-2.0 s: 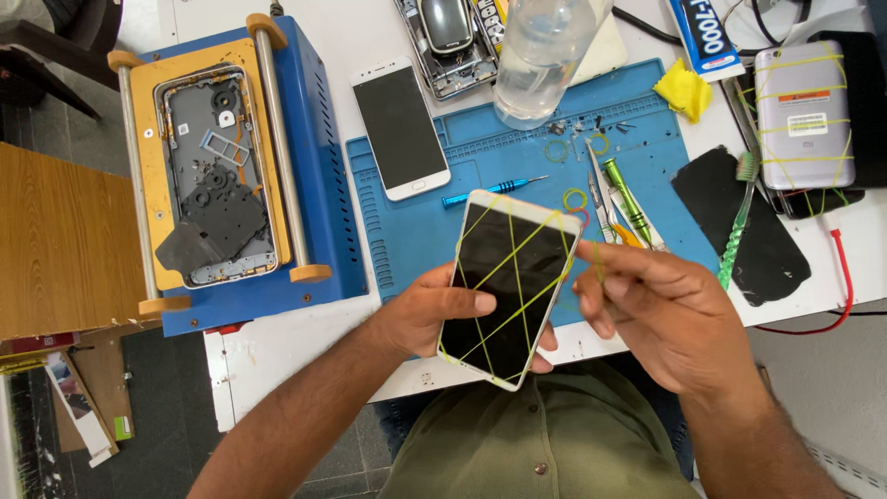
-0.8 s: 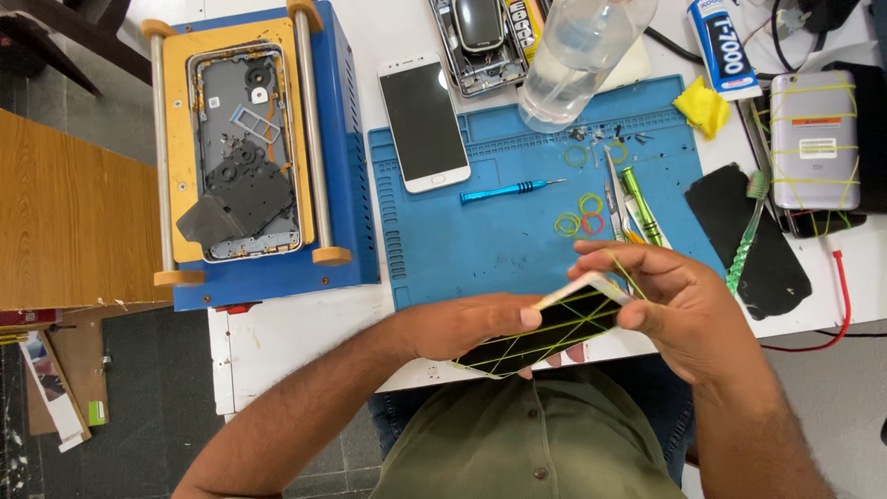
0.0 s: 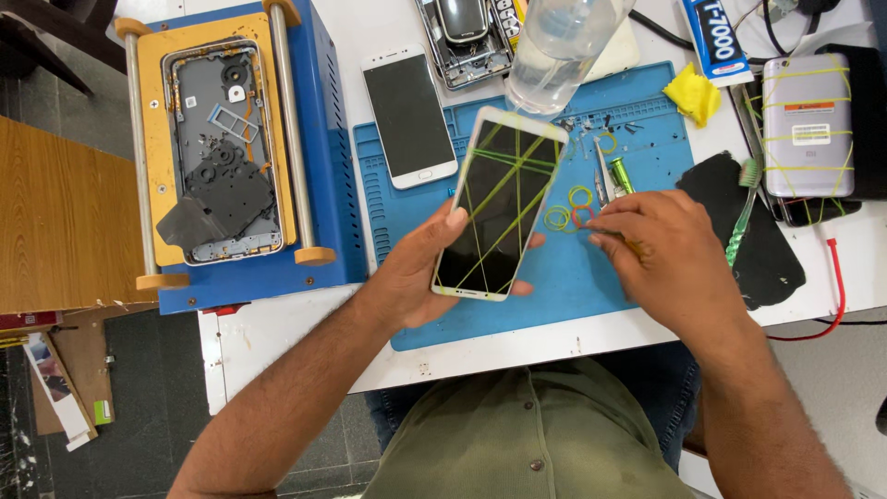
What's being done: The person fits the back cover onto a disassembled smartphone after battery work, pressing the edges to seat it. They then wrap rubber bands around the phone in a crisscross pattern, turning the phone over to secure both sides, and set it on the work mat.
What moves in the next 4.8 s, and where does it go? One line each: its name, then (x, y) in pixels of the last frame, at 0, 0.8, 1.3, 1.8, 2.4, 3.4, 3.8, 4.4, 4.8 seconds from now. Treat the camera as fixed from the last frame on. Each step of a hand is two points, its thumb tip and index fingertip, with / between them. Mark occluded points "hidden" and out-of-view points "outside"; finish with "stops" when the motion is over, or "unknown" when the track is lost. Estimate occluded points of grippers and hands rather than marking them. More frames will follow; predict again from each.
white smartphone with black screen: (499, 204) (504, 218) (523, 243) (539, 319) (525, 231) (594, 195) (481, 237) (490, 255) (508, 292)
green rubber band: (514, 161) (510, 170) (535, 200) (531, 199) (525, 197) (640, 255) (477, 294) (466, 310) (463, 323)
red rubber band: (579, 218) (591, 222) (576, 239) (556, 262) (558, 253) (628, 221) (478, 265) (479, 285) (482, 303)
yellow rubber band: (557, 218) (557, 218) (557, 218) (557, 218) (557, 218) (557, 218) (557, 218) (576, 213) (560, 223)
left hand: (462, 212)/(509, 182) (484, 245)/(529, 205) (493, 270)/(532, 245) (525, 328)/(549, 309) (504, 268)/(529, 228) (476, 252)/(518, 195) (439, 201)/(511, 199) (495, 246)/(534, 234) (519, 315)/(552, 261)
right hand: (599, 239)/(594, 222) (598, 233)/(598, 227) (571, 248)/(563, 240) (635, 316)/(544, 271) (737, 313)/(577, 221) (658, 200)/(653, 167) (562, 252)/(549, 240) (590, 210)/(593, 200) (570, 239)/(568, 225)

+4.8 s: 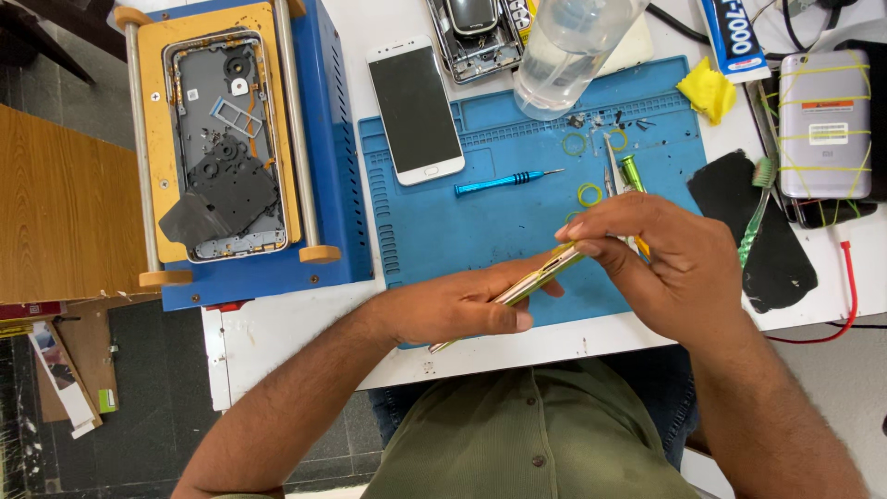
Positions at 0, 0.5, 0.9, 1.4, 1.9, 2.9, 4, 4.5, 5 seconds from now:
white smartphone with black screen: (516, 291) (502, 318) (523, 305) (529, 330) (495, 260) (517, 288) (551, 277) (531, 275) (534, 283)
green rubber band: (469, 322) (464, 338) (470, 349) (472, 370) (472, 328) (479, 342) (488, 310) (478, 334) (484, 341)
red rubber band: (489, 302) (494, 325) (496, 332) (498, 355) (478, 299) (492, 322) (519, 296) (503, 306) (503, 315)
yellow rubber band: (572, 222) (564, 241) (558, 256) (594, 276) (595, 311) (572, 309) (548, 271) (526, 267) (533, 272)
left hand: (527, 316)/(561, 260) (511, 260)/(567, 280) (519, 267)/(562, 227) (517, 289)/(583, 249) (438, 206)/(534, 227) (473, 259)/(556, 248) (503, 232)/(547, 254) (475, 223)/(558, 266) (476, 236)/(560, 279)
right hand: (581, 239)/(580, 224) (547, 278)/(526, 273) (588, 251)/(579, 241) (627, 254)/(612, 264) (669, 400)/(667, 391) (660, 322)/(532, 265) (574, 256)/(588, 207) (585, 315)/(603, 206) (598, 314)/(613, 210)

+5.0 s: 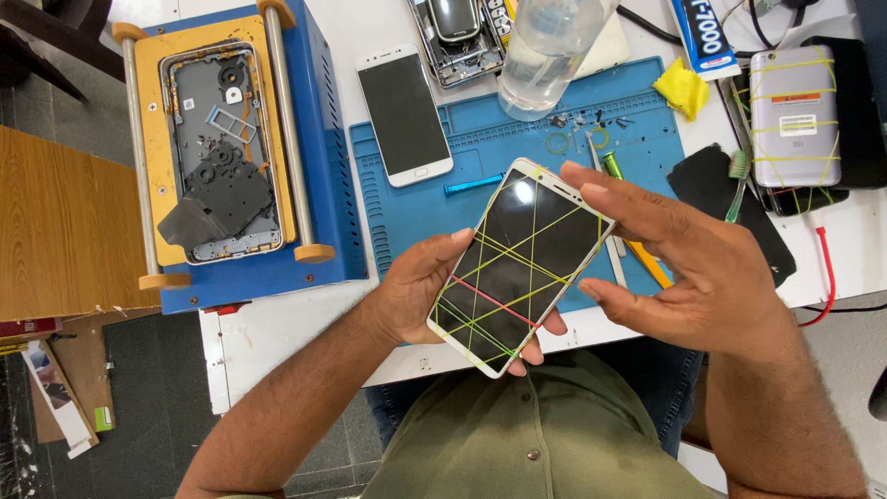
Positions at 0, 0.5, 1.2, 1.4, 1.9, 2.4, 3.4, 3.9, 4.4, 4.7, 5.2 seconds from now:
white smartphone with black screen: (521, 268) (519, 260) (488, 221) (491, 234) (496, 250) (485, 287) (481, 278) (481, 280) (485, 280) (510, 294) (524, 282)
green rubber band: (475, 327) (481, 320) (468, 285) (474, 297) (480, 312) (469, 346) (460, 336) (463, 338) (465, 338) (476, 344) (484, 333)
red rubber band: (493, 301) (498, 295) (474, 258) (480, 270) (486, 287) (473, 320) (467, 310) (469, 312) (473, 311) (495, 322) (503, 312)
yellow rubber band: (520, 258) (522, 253) (487, 214) (491, 226) (495, 243) (483, 277) (481, 263) (480, 266) (482, 277) (514, 295) (522, 288)
yellow rubber band: (542, 251) (542, 251) (542, 251) (547, 252) (559, 254) (571, 257) (599, 260) (558, 279) (612, 272) (571, 232) (589, 223)
left hand: (465, 225)/(546, 265) (465, 237)/(553, 255) (441, 196)/(515, 195) (440, 213)/(516, 215) (431, 214)/(523, 219) (442, 232)/(524, 254) (434, 202)/(543, 242) (432, 202)/(536, 226) (436, 205)/(531, 231) (485, 236)/(551, 266) (493, 249)/(555, 280)
right hand: (582, 294)/(590, 191) (586, 267)/(585, 188) (557, 260)/(557, 244) (554, 260)/(560, 254) (561, 279)/(567, 260) (579, 258)/(588, 252) (609, 265)/(605, 250) (545, 296)/(544, 274) (586, 270)/(586, 257) (574, 246)/(565, 241) (587, 234)/(581, 231)

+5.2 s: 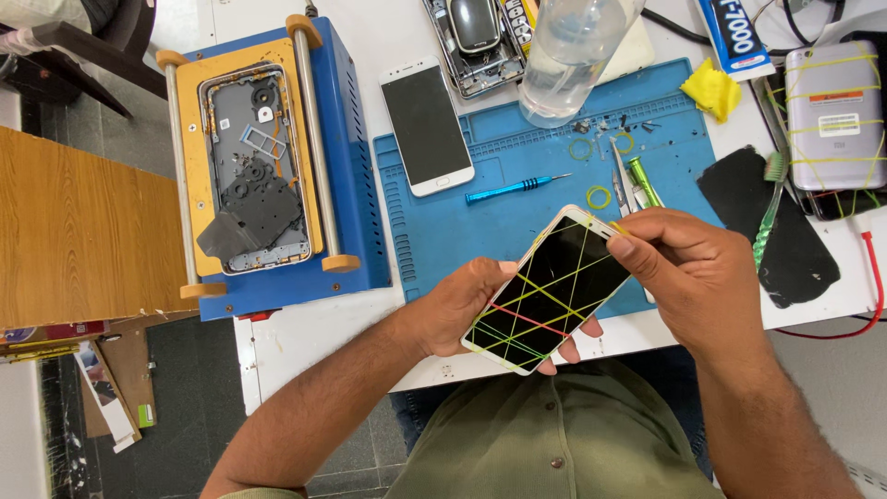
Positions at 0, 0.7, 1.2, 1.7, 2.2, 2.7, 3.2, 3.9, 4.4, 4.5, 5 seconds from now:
white smartphone with black screen: (550, 290) (523, 264) (530, 266) (536, 268) (541, 269) (535, 282) (530, 293) (540, 341) (538, 355) (536, 353) (543, 358)
green rubber band: (510, 341) (500, 325) (505, 329) (514, 328) (517, 331) (512, 340) (509, 350) (493, 374) (484, 379) (482, 378) (483, 386)
red rubber band: (529, 320) (509, 295) (513, 304) (520, 305) (524, 308) (519, 320) (516, 329) (512, 364) (514, 373) (511, 371) (513, 381)
yellow rubber band: (549, 295) (516, 264) (523, 269) (531, 269) (534, 273) (527, 288) (523, 300) (538, 347) (539, 359) (536, 357) (537, 367)
yellow rubber band: (618, 229) (576, 311) (576, 321) (601, 278) (603, 281) (678, 258) (648, 260) (569, 274) (566, 305) (565, 306) (588, 315)
left hand: (518, 256)/(583, 287) (468, 226)/(554, 231) (474, 230)/(562, 238) (483, 241)/(565, 258) (486, 258)/(566, 274) (478, 226)/(575, 239) (474, 234)/(576, 262) (529, 268)/(588, 339) (545, 289)/(584, 355) (538, 285)/(586, 347) (556, 299)/(590, 368)
right hand: (617, 240)/(610, 236) (564, 342)/(569, 315) (573, 341)/(571, 328) (588, 287)/(602, 275) (592, 285)/(604, 278) (655, 273)/(650, 255) (639, 275)/(635, 256) (603, 290)/(577, 271) (591, 330)/(579, 304) (598, 323)/(585, 305) (621, 305)/(603, 298)

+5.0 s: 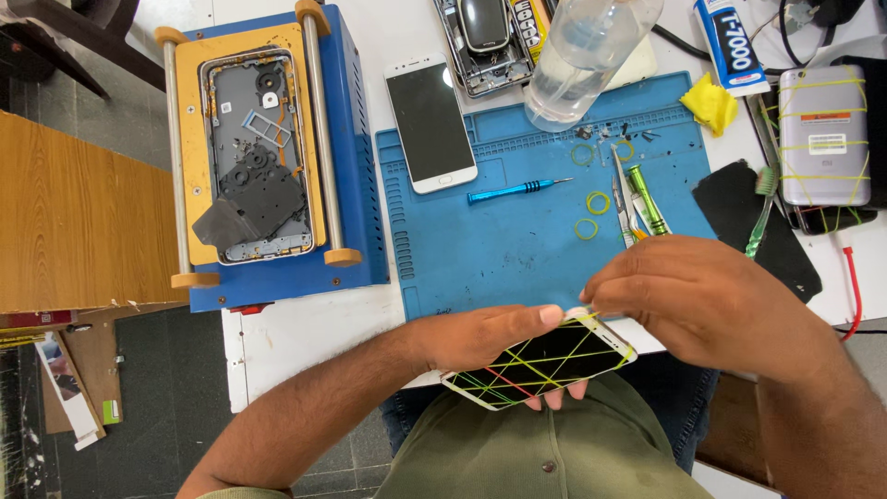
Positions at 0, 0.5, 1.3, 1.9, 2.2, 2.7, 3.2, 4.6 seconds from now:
white smartphone with black screen: (541, 360) (518, 316) (507, 353) (520, 315) (543, 283) (504, 253) (508, 264) (537, 284)
green rubber band: (481, 387) (503, 371) (462, 372) (486, 365) (513, 338) (488, 314) (492, 324) (512, 340)
red rubber band: (510, 383) (507, 353) (493, 364) (499, 347) (524, 319) (494, 287) (500, 301) (532, 324)
yellow rubber band: (535, 369) (511, 326) (519, 353) (514, 317) (538, 290) (502, 252) (512, 268) (533, 294)
yellow rubber band: (588, 319) (643, 292) (590, 276) (551, 264) (565, 237) (515, 186) (517, 198) (550, 240)
yellow rubber band: (586, 229) (586, 229) (586, 229) (586, 229) (585, 231) (584, 234) (593, 237) (650, 274)
left hand: (557, 303)/(585, 371) (460, 240)/(573, 294) (549, 294)/(562, 344) (491, 223)/(579, 273) (499, 235)/(570, 252) (452, 211)/(540, 220) (486, 245)/(545, 250) (525, 295)/(578, 283)
right hand: (619, 310)/(603, 302) (812, 338)/(826, 337) (555, 334)/(551, 308) (600, 288)/(590, 249) (617, 242)/(611, 218) (592, 259)/(590, 247) (607, 241)/(607, 235) (695, 303)/(613, 226)

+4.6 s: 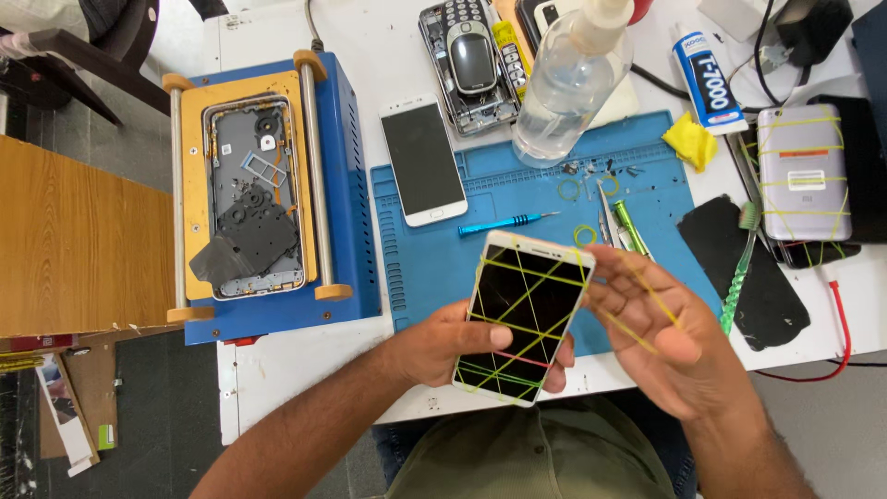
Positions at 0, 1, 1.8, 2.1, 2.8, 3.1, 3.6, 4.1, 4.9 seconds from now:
white smartphone with black screen: (523, 317) (494, 301) (506, 364) (523, 327) (521, 328) (524, 319) (507, 257) (517, 263) (514, 284)
green rubber band: (498, 374) (498, 359) (485, 363) (481, 364) (477, 384) (482, 376) (498, 316) (507, 323) (494, 343)
red rubber band: (517, 358) (506, 340) (503, 346) (502, 348) (492, 363) (497, 356) (500, 292) (509, 300) (501, 319)
yellow rubber band: (518, 327) (505, 316) (525, 327) (531, 330) (511, 331) (515, 324) (503, 260) (514, 266) (511, 285)
yellow rubber band: (535, 273) (490, 259) hidden hidden (541, 275) (543, 266) (507, 203) (519, 207) (526, 226)
yellow rubber band: (635, 308) (638, 302) (539, 348) (535, 337) (526, 310) (527, 298) (504, 236) (517, 243) (517, 262)
left hand: (509, 329)/(564, 316) (484, 313)/(553, 266) (527, 366)/(549, 379) (513, 287)/(559, 319) (484, 276)/(552, 328) (480, 266)/(556, 305) (459, 220)/(541, 223) (466, 218)/(548, 225) (463, 220)/(559, 244)
right hand: (677, 339)/(599, 258) (771, 346)/(687, 278) (545, 349)/(538, 331) (556, 297)/(545, 272) (586, 305)/(574, 249) (589, 292)/(573, 232) (549, 198)/(522, 168) (566, 194)/(533, 169) (588, 214)/(560, 196)

